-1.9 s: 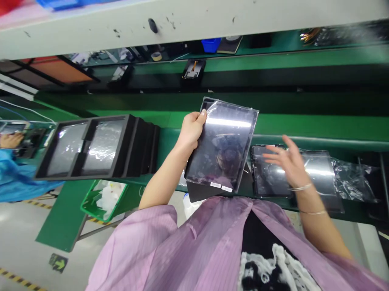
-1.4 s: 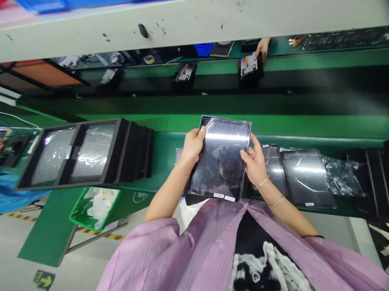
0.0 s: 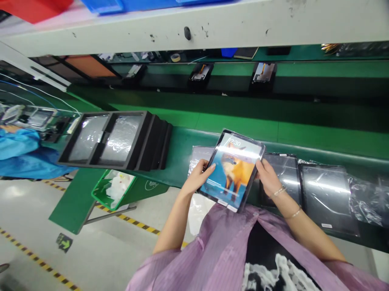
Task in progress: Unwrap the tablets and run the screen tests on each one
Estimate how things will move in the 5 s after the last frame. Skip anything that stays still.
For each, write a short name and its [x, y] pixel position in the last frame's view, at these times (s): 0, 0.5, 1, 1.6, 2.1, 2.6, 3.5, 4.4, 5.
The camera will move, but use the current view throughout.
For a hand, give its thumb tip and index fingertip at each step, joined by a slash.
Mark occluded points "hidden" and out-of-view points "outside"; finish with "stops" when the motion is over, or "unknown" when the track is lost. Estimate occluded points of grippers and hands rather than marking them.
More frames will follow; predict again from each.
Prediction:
left hand: [215, 166]/[210, 170] [214, 162]/[211, 171] [218, 169]/[215, 166] [219, 170]/[216, 167] [220, 170]/[215, 166] [218, 178]/[214, 168] [222, 178]/[218, 168] [229, 189]/[231, 179] [209, 167]/[206, 158]
right hand: [255, 161]/[252, 159] [253, 157]/[250, 154] [250, 200]/[261, 169] [249, 188]/[259, 166] [250, 187]/[259, 166] [252, 183]/[258, 166] unknown

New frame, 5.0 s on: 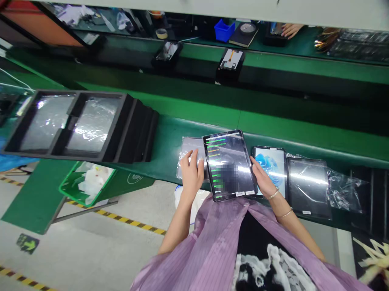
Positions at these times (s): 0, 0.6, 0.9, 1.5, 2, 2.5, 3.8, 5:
black tablet with two white labels: [229, 166] [231, 165] [231, 166] [254, 169] [315, 189] [321, 191] stops
black tablet with corner label: [196, 157] [196, 157] [196, 157] [196, 157] [196, 157] [202, 154] [209, 150] [244, 166]
left hand: [200, 160]/[197, 149] [207, 170]/[204, 161] [216, 174]/[203, 158] [243, 177]/[223, 157] [295, 194]/[295, 188] [191, 164]/[181, 164] [216, 157]/[215, 148] [246, 174]/[237, 159]
right hand: [253, 164]/[249, 157] [245, 143]/[243, 135] [247, 143]/[243, 137] [266, 148]/[265, 138] [335, 177]/[336, 166] [299, 173]/[294, 166] [256, 173]/[257, 154] [281, 157]/[284, 146]

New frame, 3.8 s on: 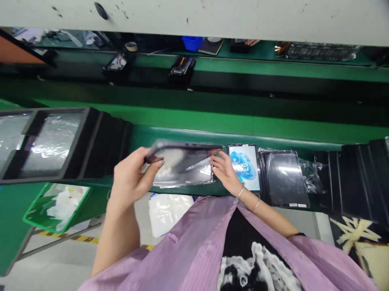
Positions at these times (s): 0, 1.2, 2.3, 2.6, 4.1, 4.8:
black tablet with corner label: [184, 155] [223, 167] [224, 173] [227, 171] stops
left hand: [162, 159]/[162, 151] [201, 172]/[200, 160] [208, 197]/[198, 166] [212, 205]/[197, 171] [226, 205]/[210, 175] [217, 189]/[208, 171]
right hand: [212, 170]/[217, 153] [239, 153]/[245, 142] [242, 153]/[244, 143] [246, 153]/[247, 142] [247, 155]/[247, 146] [247, 155]/[247, 146]

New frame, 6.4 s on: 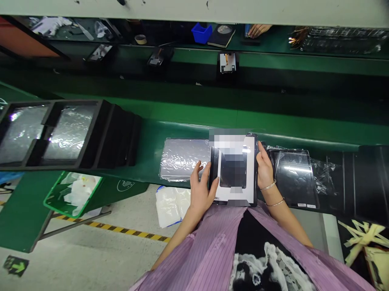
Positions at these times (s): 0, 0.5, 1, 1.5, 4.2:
black tablet with corner label: [234, 170] [232, 170] [233, 171] [234, 171] [195, 153]
left hand: [215, 178]/[209, 162] [213, 153]/[211, 149] [203, 138]/[192, 132] [220, 191]/[205, 153] [257, 162]/[248, 157]
right hand: [259, 152]/[258, 143] [258, 152]/[257, 142] [257, 152]/[256, 143] [259, 153]/[258, 144] [312, 189]/[318, 186]

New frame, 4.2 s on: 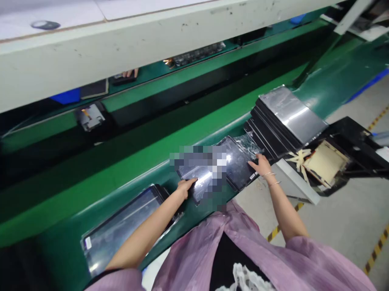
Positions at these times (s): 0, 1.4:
black tablet with two white labels: [237, 164] [97, 269]
black tablet with corner label: [123, 230] [150, 213]
black tablet with one white label: [201, 175] outside
stack of plastic-wrapped tablets: [131, 236] [173, 211]
left hand: [200, 177]/[192, 178] outside
right hand: [248, 164]/[251, 158] outside/[125, 273]

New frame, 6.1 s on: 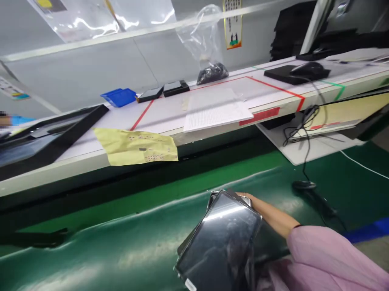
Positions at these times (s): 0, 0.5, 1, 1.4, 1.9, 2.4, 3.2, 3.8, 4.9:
black tablet with two white labels: hidden hidden hidden [246, 200] [258, 201] [269, 201] [269, 201] hidden hidden
black tablet with corner label: hidden [249, 246] [229, 239] [213, 234] [213, 234] [218, 231] [214, 222] [215, 221] [221, 217]
black tablet with one white label: hidden hidden [220, 241] [257, 225] [285, 211] [279, 200] [285, 199] [270, 190] [258, 196]
right hand: [230, 193]/[231, 197] [209, 178]/[211, 180] [227, 231]/[230, 223] [275, 234]/[274, 230] [295, 207]/[293, 204] [288, 196]/[291, 194] [294, 194]/[296, 191] [287, 185]/[289, 183] [267, 210]/[259, 198]

